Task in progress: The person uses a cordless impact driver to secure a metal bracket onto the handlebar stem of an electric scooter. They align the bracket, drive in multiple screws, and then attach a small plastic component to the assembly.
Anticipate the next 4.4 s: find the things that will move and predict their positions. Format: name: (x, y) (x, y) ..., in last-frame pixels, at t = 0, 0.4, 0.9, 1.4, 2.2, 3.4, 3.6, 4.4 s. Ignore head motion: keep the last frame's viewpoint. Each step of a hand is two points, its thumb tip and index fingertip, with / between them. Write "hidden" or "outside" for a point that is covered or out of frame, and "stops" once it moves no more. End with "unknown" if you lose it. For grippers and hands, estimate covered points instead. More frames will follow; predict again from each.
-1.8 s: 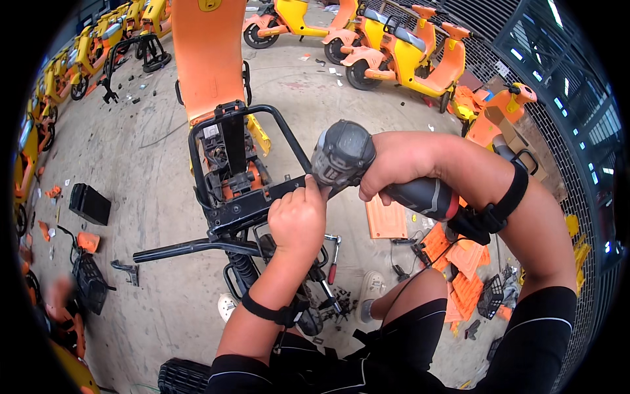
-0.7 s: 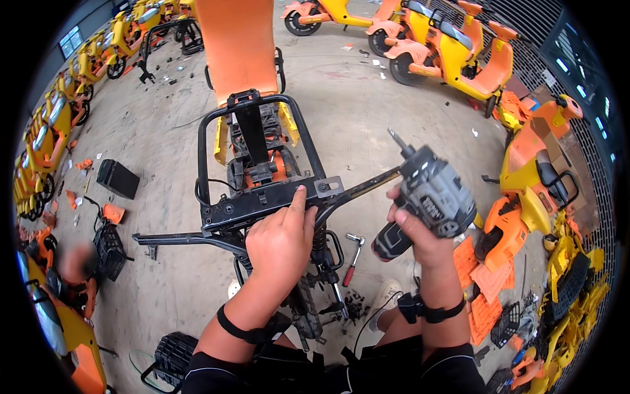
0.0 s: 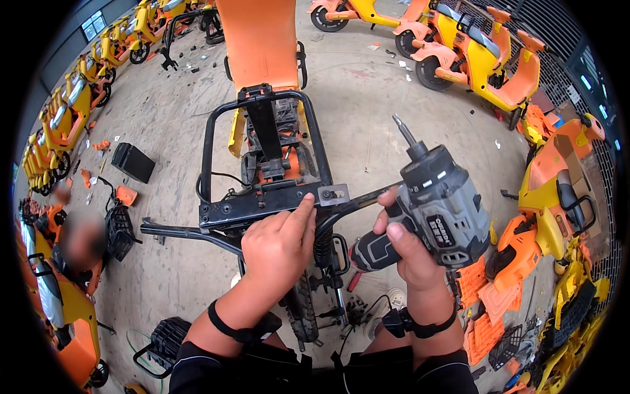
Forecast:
grey cordless impact driver: (433, 212) (427, 178) (421, 175) (397, 208) (391, 154) (395, 158) (373, 150) (357, 135)
left hand: (311, 216)/(310, 197) (307, 221)/(312, 198) (308, 222)/(313, 199) (314, 224)/(323, 198) (321, 224)/(330, 197) (318, 218)/(321, 199) (314, 213)/(315, 198) (379, 113)/(324, 103)
right hand: (389, 223)/(390, 197) (371, 186)/(384, 152) (375, 201)/(388, 158) (377, 246)/(377, 224) (413, 196)/(400, 176) (417, 191)/(400, 167) (410, 172)/(394, 155) (399, 181)/(402, 171)

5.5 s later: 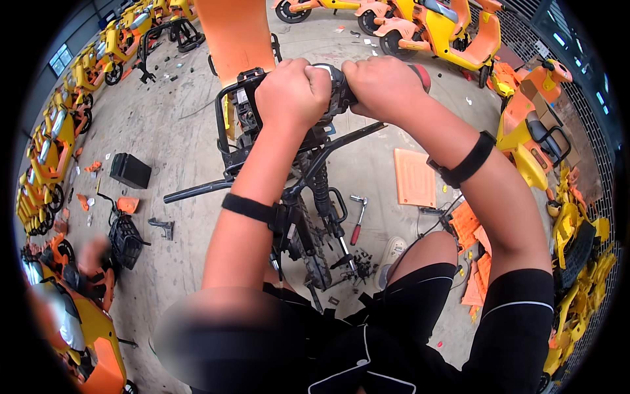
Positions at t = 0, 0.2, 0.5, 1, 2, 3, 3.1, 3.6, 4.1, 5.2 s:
grey cordless impact driver: (339, 87) (341, 89) (338, 84) (332, 86) (339, 86) (326, 81) (322, 85) (400, 63) (420, 162) (410, 189)
handful of black screws: hidden hidden hidden hidden hidden hidden hidden hidden (251, 208) (249, 222)
left hand: (315, 67)/(308, 76) (317, 67)/(310, 76) (311, 64)/(305, 76) (303, 58)/(303, 73) (305, 60)/(301, 72) (306, 76)/(294, 94) (270, 81)/(268, 105) (222, 157)/(232, 177) (252, 193)/(258, 184) (240, 210)/(250, 203)
right hand: (360, 100)/(359, 77) (362, 104)/(362, 80) (359, 103)/(360, 78) (356, 102)/(359, 76) (363, 108)/(369, 79) (324, 69)/(310, 64) (323, 68)/(308, 64) (380, 94)/(386, 62) (411, 161)/(402, 162) (407, 180)/(403, 183)

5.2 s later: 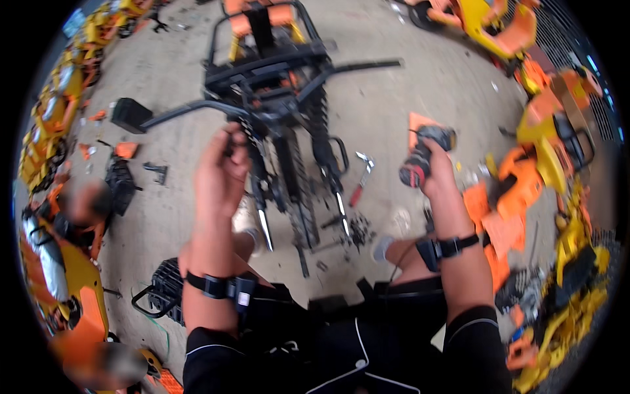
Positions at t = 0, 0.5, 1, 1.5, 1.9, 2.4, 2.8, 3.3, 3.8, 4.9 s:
grey cordless impact driver: (427, 148) (380, 186) (383, 192) stops
small slotted metal bracket: hidden hidden hidden hidden hidden hidden hidden hidden (370, 111) (222, 80)
handful of black screws: (229, 148) (222, 152) hidden hidden hidden hidden (235, 173) (240, 173) (238, 157) hidden
left hand: (220, 132)/(235, 126) (213, 144)/(224, 137) (206, 150)/(213, 147) (218, 159)/(224, 154) (226, 161)/(233, 159) (230, 161)/(237, 161) (228, 160)/(237, 160) (236, 150)/(250, 150) (223, 141)/(249, 129) (212, 74)/(217, 90)
right hand: (425, 138)/(421, 141) (382, 200)/(391, 194) (376, 210)/(391, 198) (359, 235)/(367, 234) (354, 238)/(364, 233) (356, 239)/(362, 235) (362, 235)/(364, 232) (371, 218)/(374, 217) (376, 119)/(379, 108) (234, 85)/(225, 75)

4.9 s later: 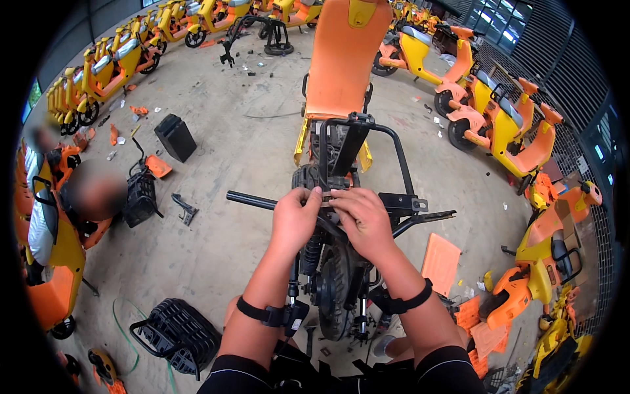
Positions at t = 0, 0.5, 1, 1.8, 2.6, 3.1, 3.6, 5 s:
small slotted metal bracket: (326, 199) (328, 201) (326, 201) (323, 198) (327, 198) (327, 199) (340, 191) (326, 198)
right hand: (339, 211)/(335, 201) (337, 214)/(338, 196) (336, 211)/(336, 197) (334, 209)/(335, 195) (348, 221)/(354, 209) (330, 215)/(337, 195) (349, 191)/(345, 185) (319, 231)/(325, 220)

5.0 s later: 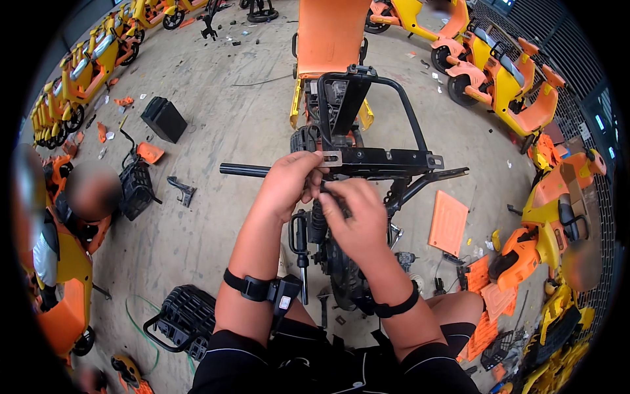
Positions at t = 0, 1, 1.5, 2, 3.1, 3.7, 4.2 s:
single black screw: (324, 185) (345, 160) (355, 148) (347, 148) hidden hidden (335, 154)
left hand: (318, 151)/(324, 169) (325, 153)/(330, 172) (326, 152)/(327, 175) (327, 153)/(326, 175) (328, 152)/(326, 174) stops
right hand: (327, 197)/(333, 184) (353, 180)/(356, 165) (364, 156)/(361, 145) (355, 156)/(352, 144) (353, 161)/(350, 155) (356, 160)/(343, 152) (354, 159)/(343, 150)

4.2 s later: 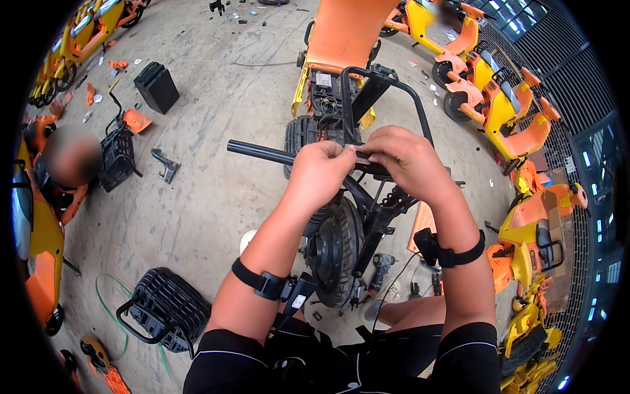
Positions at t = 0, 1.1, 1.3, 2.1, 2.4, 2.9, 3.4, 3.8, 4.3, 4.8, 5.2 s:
small slotted metal bracket: (358, 154) (361, 156) (360, 153) (358, 154) (362, 156) (359, 154) (354, 153) (353, 153) (348, 148) (331, 153) (334, 152)
left hand: (353, 148)/(348, 166) (354, 148)/(346, 169) (355, 148)/(347, 169) (353, 148)/(348, 168) (355, 147)/(350, 165) (353, 148)/(348, 166) (351, 147)/(347, 166) (350, 146)/(345, 164) (338, 140)/(333, 156) (327, 139)/(323, 156) (326, 141)/(325, 157)
right hand: (376, 158)/(368, 147) (374, 158)/(383, 147) (377, 160)/(380, 153) (371, 157)/(378, 151) (373, 160)/(387, 148) (379, 155)/(384, 148) (371, 155)/(379, 148) (368, 157)/(376, 150) (465, 183)/(447, 193) (365, 273)/(371, 276) (368, 273)/(378, 272)

